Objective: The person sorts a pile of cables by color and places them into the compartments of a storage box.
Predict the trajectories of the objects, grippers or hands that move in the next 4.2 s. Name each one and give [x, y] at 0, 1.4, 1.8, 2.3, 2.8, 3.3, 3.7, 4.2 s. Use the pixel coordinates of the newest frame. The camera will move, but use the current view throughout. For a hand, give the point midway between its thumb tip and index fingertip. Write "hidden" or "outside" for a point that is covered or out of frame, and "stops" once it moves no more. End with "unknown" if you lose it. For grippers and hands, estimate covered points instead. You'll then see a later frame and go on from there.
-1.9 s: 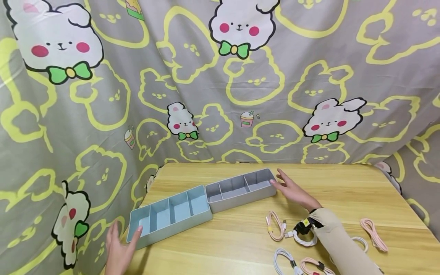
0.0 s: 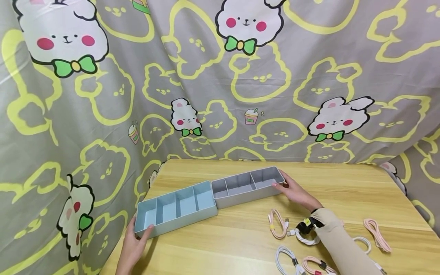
blue divided storage box: [176, 209] [186, 204] [190, 201] [195, 198] [199, 195] [204, 192] [208, 190] [213, 189]
gray divided storage box: [248, 186] [259, 186] [262, 186] [267, 186] [273, 186] [278, 187] [281, 186] [286, 187]
left hand: [141, 222] [153, 213] [157, 209] [162, 205] [167, 201] [172, 197] [176, 194] [181, 191]
right hand: [277, 176] [289, 177] [293, 178] [298, 179] [305, 180] [310, 181] [314, 181] [321, 184]

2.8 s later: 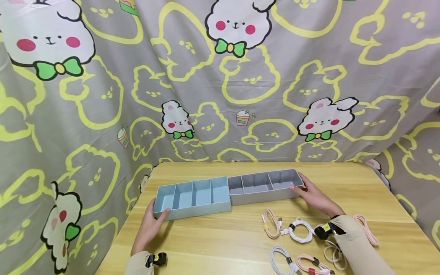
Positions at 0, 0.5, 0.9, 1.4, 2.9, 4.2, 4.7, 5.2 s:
blue divided storage box: [192, 198] [197, 195] [201, 193] [206, 191] [216, 188] [220, 188] [219, 188] hidden
gray divided storage box: [265, 186] [270, 186] [274, 186] [278, 186] [291, 187] hidden [294, 188] [293, 188]
left hand: [159, 205] [165, 201] [168, 198] [174, 194] [185, 189] [189, 187] [190, 185] unknown
right hand: [296, 179] [301, 180] [305, 180] [312, 182] [326, 185] unknown

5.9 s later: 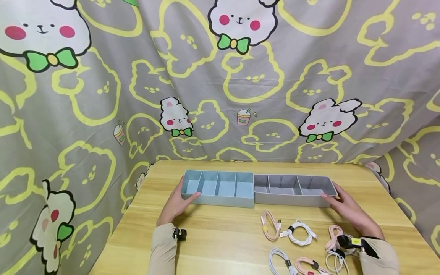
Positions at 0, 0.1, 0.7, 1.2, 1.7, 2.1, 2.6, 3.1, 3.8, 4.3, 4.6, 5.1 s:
right hand: [330, 188] [330, 188] [339, 183] [333, 177] [316, 180] [304, 184] [287, 195] [276, 204] [268, 212] [268, 220] [268, 225] [268, 227]

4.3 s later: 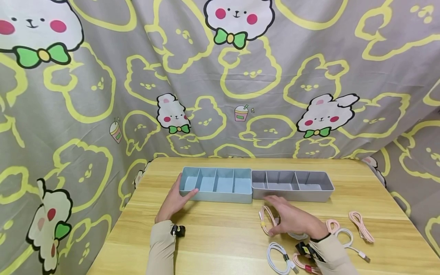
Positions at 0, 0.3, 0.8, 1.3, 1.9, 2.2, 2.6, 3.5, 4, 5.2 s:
coiled pink cable with yellow tie: [268, 221] [268, 221] [268, 220] [268, 220] [268, 219] [270, 217] [270, 213] [274, 204] [274, 198] [268, 187]
right hand: [266, 216] [266, 220] [266, 222] [266, 222] [266, 221] [268, 219] [269, 214] [273, 205] [273, 200] [267, 188]

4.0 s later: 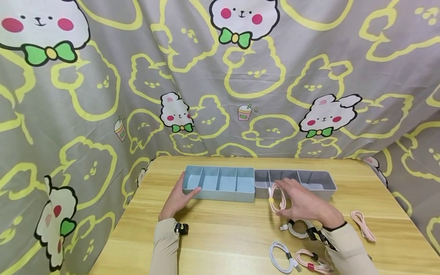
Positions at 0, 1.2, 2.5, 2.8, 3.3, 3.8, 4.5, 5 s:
coiled pink cable with yellow tie: [277, 197] [272, 186] [262, 177] [260, 176] [256, 173] [250, 170] [237, 166] [230, 166]
right hand: [276, 199] [270, 187] [261, 176] [258, 175] [254, 173] [247, 171] [235, 169] [228, 170]

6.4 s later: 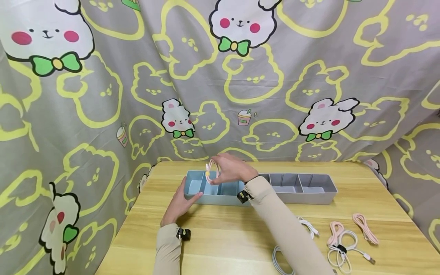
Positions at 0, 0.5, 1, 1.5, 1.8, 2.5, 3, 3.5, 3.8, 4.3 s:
coiled pink cable with yellow tie: [212, 171] [207, 171] [202, 172] [200, 174] [197, 177] [195, 181] [195, 182] [195, 186] stops
right hand: [210, 173] [206, 174] [202, 175] [200, 179] [197, 179] [195, 182] [196, 183] [196, 181] [201, 185] [202, 177]

